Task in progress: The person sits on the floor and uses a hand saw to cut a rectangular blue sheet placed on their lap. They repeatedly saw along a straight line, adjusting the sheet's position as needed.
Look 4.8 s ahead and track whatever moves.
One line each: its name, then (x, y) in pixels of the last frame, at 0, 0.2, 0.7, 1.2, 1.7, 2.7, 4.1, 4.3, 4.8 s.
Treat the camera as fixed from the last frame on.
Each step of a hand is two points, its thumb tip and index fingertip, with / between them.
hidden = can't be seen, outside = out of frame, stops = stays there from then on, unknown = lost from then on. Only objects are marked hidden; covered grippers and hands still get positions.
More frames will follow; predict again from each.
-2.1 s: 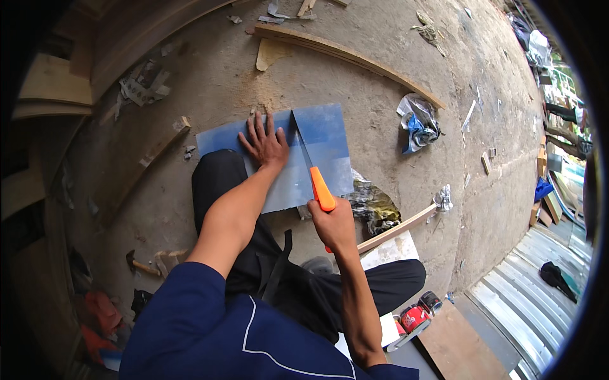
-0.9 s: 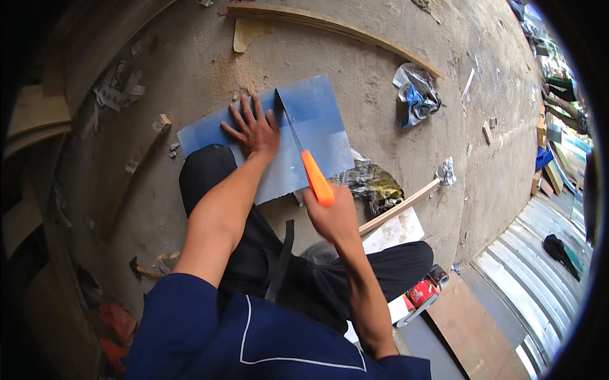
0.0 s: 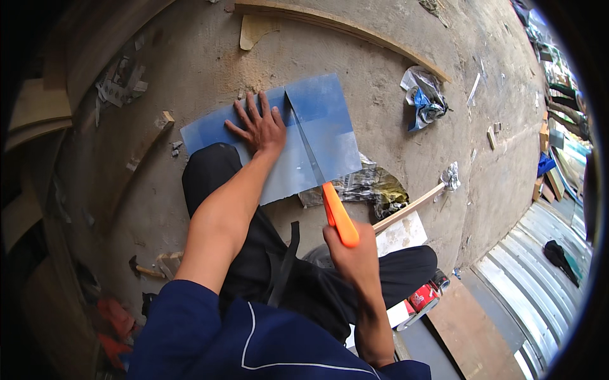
hand saw with orange handle: (323, 180) (314, 151) (313, 156) (310, 162) (316, 174) (308, 147) (326, 163) (319, 154) (315, 159)
right hand: (323, 216)/(331, 223) (317, 195)/(325, 201) (312, 201)/(322, 206) (307, 213)/(313, 216) (308, 226)/(314, 228) (301, 197)/(307, 195) (329, 213)/(337, 217) (323, 201)/(333, 208) (318, 206)/(327, 210)

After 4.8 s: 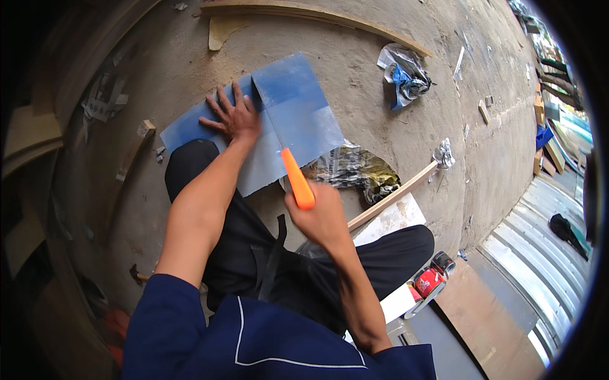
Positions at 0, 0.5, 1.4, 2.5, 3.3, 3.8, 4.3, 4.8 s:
hand saw with orange handle: (284, 148) (300, 163) (311, 207) (299, 191) (299, 178) (299, 188) (298, 176) (304, 195)
right hand: (291, 196)/(302, 200) (305, 217)/(313, 217) (316, 255)/(323, 258) (305, 239)/(312, 243) (303, 224)/(308, 226) (303, 235)/(309, 232) (303, 223)/(310, 222) (309, 245)/(313, 247)

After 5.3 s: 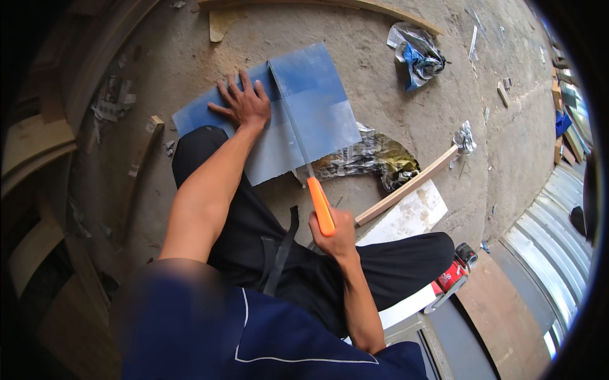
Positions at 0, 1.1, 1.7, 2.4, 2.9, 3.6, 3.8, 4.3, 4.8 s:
hand saw with orange handle: (306, 162) (304, 175) (301, 148) (296, 131) (296, 127) (309, 166) (316, 173) (316, 173) (325, 193)
left hand: (259, 83)/(241, 69) (254, 79)/(235, 68) (256, 79)/(238, 67) (253, 77)/(236, 67) (256, 78)/(239, 67) (254, 76)/(238, 64) (266, 80)/(248, 64) (287, 131)/(258, 87) (290, 121)/(251, 92)
right hand: (312, 211)/(318, 216) (305, 217)/(313, 216) (302, 202)/(310, 202) (298, 184)/(305, 182) (297, 180)/(302, 174) (312, 216)/(319, 219) (318, 222)/(325, 227) (324, 219)/(333, 221) (332, 241)/(338, 244)

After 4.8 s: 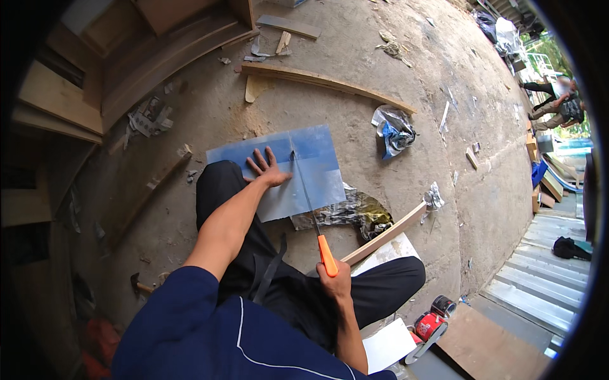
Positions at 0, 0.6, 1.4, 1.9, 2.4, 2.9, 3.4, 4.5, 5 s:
hand saw with orange handle: (316, 223) (313, 199) (304, 179) (309, 189) (306, 183) (309, 185) (311, 193) (322, 226) (373, 217)
left hand: (293, 175)/(267, 148) (294, 180)/(272, 154) (284, 161)/(271, 146) (282, 159)/(268, 145) unknown
right hand: (319, 261)/(323, 267) (318, 238)/(323, 246) (303, 212)/(308, 219) (310, 225)/(316, 231) (307, 221)/(312, 226) (311, 217)/(317, 225) (311, 225)/(316, 233) (322, 269)/(328, 273) (370, 260)/(370, 266)

